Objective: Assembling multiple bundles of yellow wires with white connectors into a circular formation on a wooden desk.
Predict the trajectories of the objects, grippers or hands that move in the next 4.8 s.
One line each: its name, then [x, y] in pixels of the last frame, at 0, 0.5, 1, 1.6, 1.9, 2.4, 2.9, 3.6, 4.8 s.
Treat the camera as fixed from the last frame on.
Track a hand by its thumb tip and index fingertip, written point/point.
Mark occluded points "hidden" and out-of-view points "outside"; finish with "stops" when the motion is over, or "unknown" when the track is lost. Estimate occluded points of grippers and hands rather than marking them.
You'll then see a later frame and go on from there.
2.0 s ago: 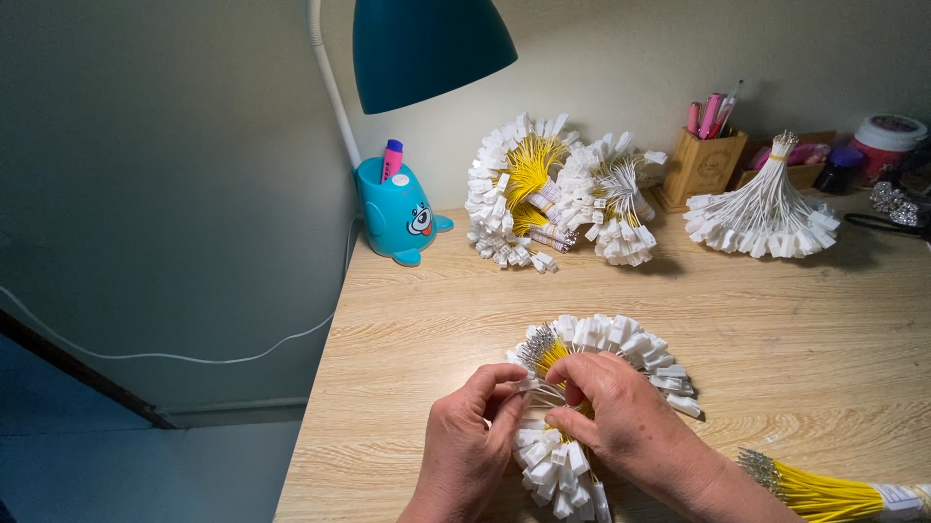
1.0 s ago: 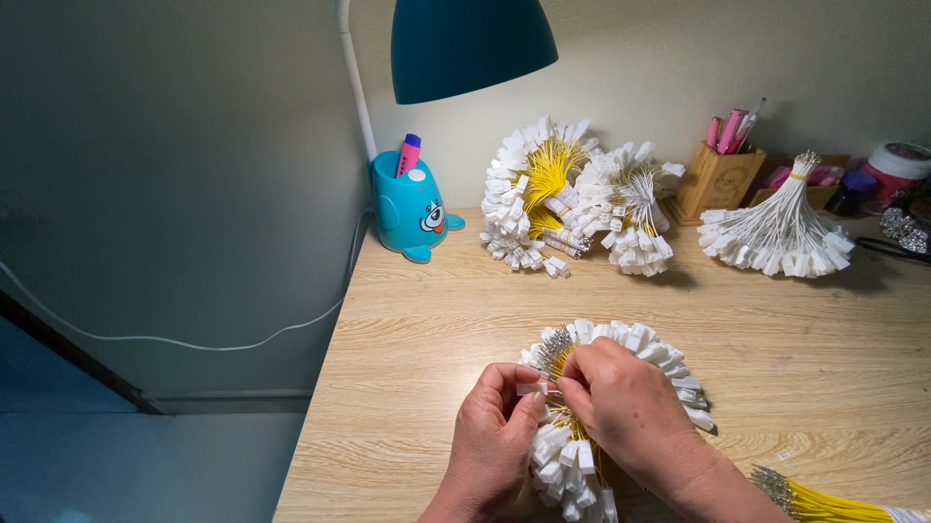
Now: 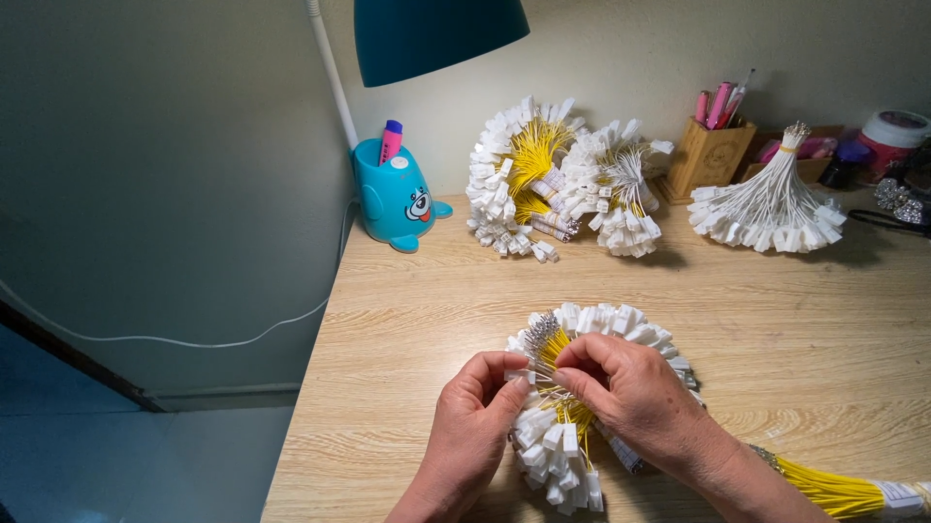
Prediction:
left hand: [528, 381]/[528, 366] [526, 378]/[522, 363] [521, 376]/[523, 363] [523, 376]/[525, 362] [523, 375]/[524, 362] [531, 383]/[532, 367] [526, 391]/[525, 394] [517, 382]/[519, 355] [518, 382]/[515, 367]

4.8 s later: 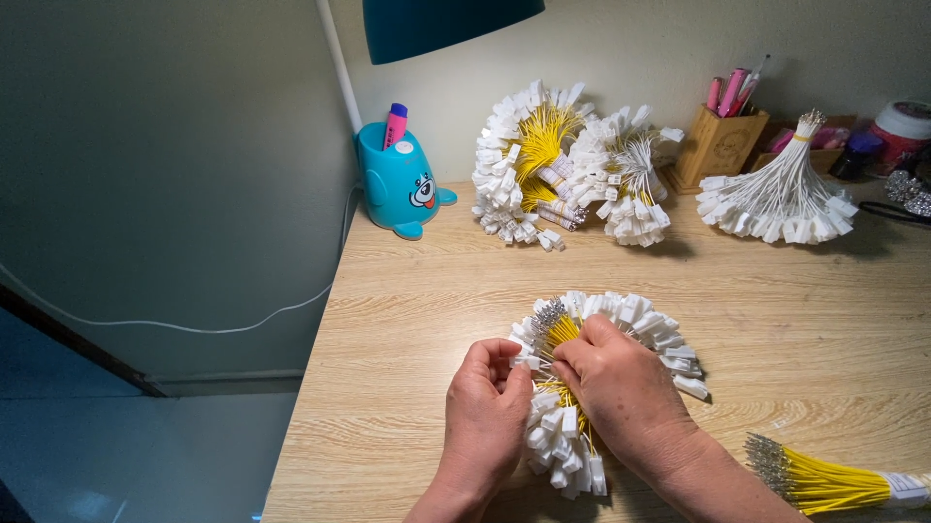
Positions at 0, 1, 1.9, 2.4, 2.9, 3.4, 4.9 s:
right hand: [556, 366]/[564, 364] [567, 366]/[567, 370] [578, 373]/[584, 384] [576, 369]/[578, 378] [573, 365]/[576, 376] [573, 365]/[577, 375] [562, 371]/[563, 378]

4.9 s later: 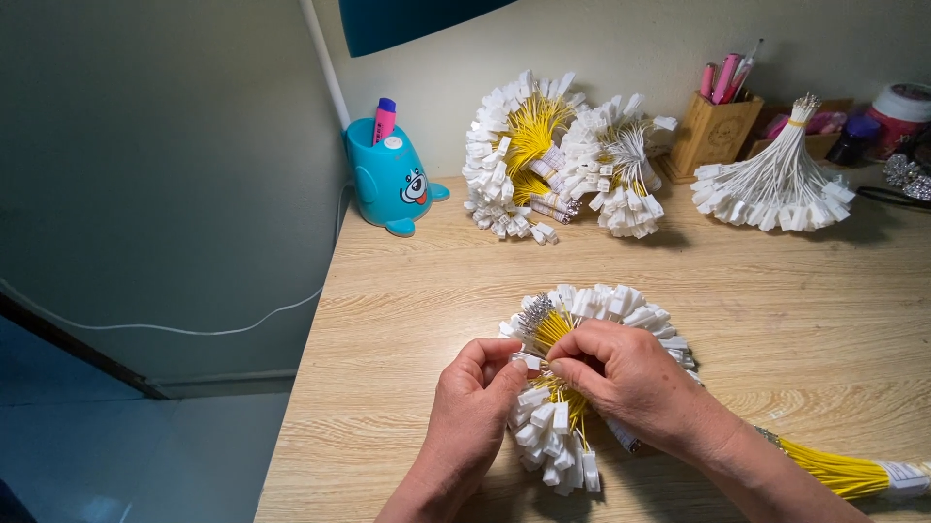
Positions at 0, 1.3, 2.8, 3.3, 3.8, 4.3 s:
left hand: [523, 365]/[523, 348] [520, 376]/[486, 338] [503, 344]/[531, 367] stops

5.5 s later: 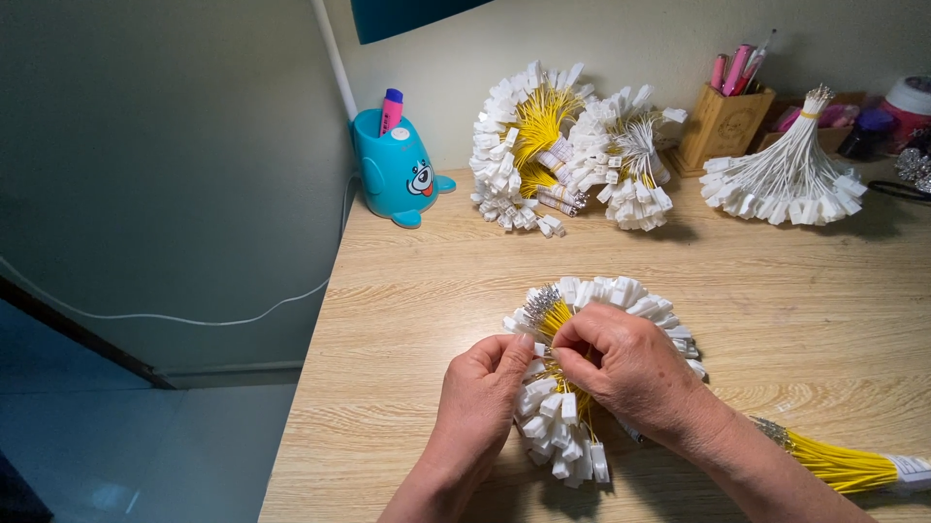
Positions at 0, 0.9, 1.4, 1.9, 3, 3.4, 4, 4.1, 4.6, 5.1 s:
left hand: [529, 336]/[539, 356] [527, 340]/[541, 364] [527, 342]/[541, 364] [529, 344]/[541, 367] [522, 372]/[533, 370] [496, 361]/[492, 334] [518, 350]/[504, 336] [517, 349]/[507, 337] [528, 350]/[516, 341] [531, 358]/[518, 348]
right hand: [562, 351]/[565, 359] [556, 353]/[561, 364] [552, 353]/[558, 360] [554, 353]/[556, 359] [549, 352]/[547, 349] [550, 389]/[553, 398] [554, 389]/[561, 389] [555, 390]/[565, 378] [551, 386]/[567, 357] [545, 351]/[557, 349]

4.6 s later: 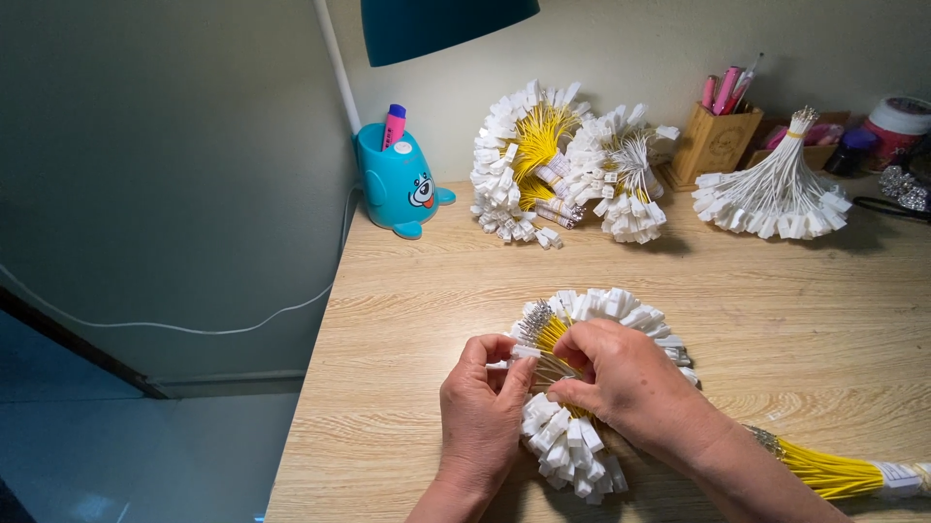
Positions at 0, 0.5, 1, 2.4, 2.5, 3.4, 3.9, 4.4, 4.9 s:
right hand: [552, 395]/[568, 366] [546, 360]/[558, 358] [551, 371]/[563, 374] [569, 375]/[579, 386] [575, 371]/[584, 381] [571, 367]/[575, 370] [587, 363]/[588, 372] stops

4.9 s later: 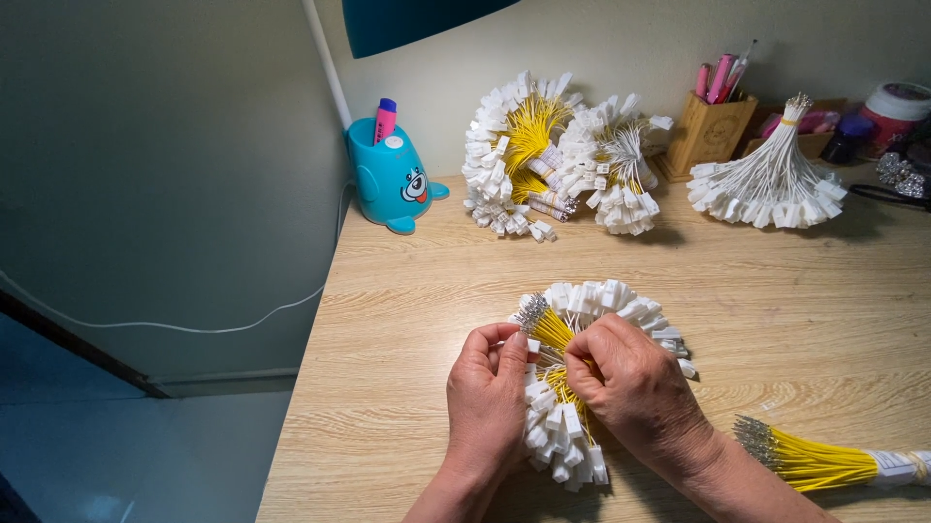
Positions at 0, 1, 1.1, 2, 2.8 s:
left hand: [520, 336]/[521, 333] [523, 337]/[524, 333] [524, 338]/[524, 334] [525, 341]/[523, 336] [538, 376]/[521, 321]
right hand: [580, 353]/[580, 364] [557, 348]/[562, 356] [553, 350]/[559, 356] [557, 353]/[562, 360] [536, 368]/[536, 349]

